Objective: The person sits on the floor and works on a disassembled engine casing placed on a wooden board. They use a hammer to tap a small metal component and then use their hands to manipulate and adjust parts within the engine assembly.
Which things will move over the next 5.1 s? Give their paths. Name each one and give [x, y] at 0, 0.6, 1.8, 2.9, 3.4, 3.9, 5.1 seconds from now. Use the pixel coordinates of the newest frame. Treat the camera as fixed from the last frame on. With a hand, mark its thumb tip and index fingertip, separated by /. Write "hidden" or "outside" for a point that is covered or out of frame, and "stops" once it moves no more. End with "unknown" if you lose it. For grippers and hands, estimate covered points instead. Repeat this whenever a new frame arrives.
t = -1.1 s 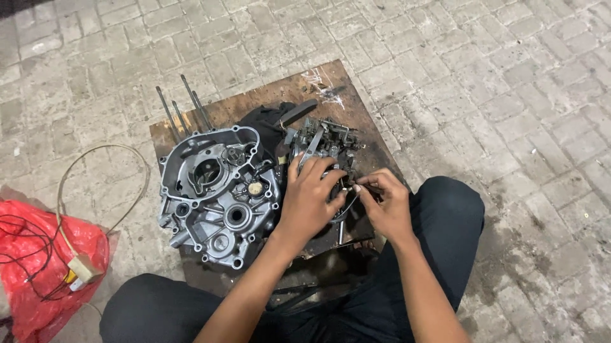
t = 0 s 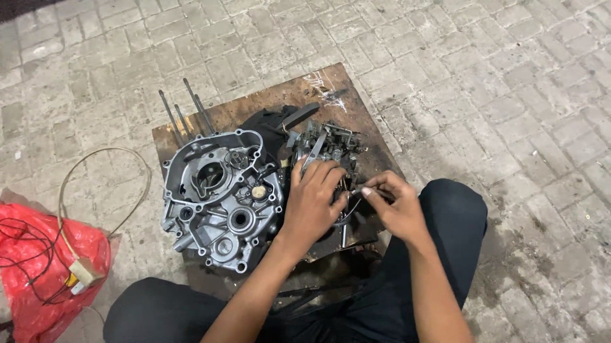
small dark metal part: [357, 191] [351, 173] [351, 169] stops
right hand: [366, 194]/[367, 188] [359, 179]/[363, 169] [359, 170]/[361, 165] [360, 166]/[357, 162] [361, 164]/[360, 161] [358, 166]/[358, 164] [358, 167]/[361, 167]

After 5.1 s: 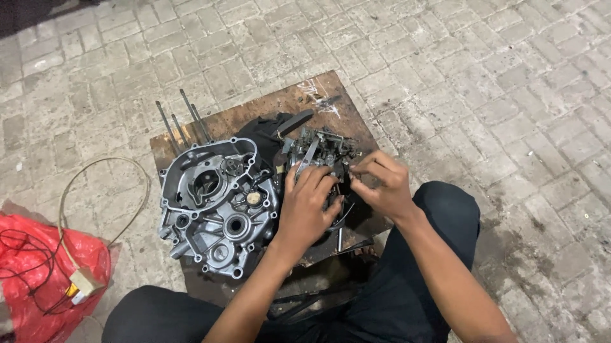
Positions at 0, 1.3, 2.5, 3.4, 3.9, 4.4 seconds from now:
small dark metal part: [347, 173] [343, 166] [343, 171] [358, 164] [355, 175] [345, 183]
right hand: [350, 172]/[354, 172] [349, 161]/[354, 163] [348, 166]/[359, 174] [368, 160]/[372, 163] [362, 181]/[362, 175] [351, 193]/[350, 182]

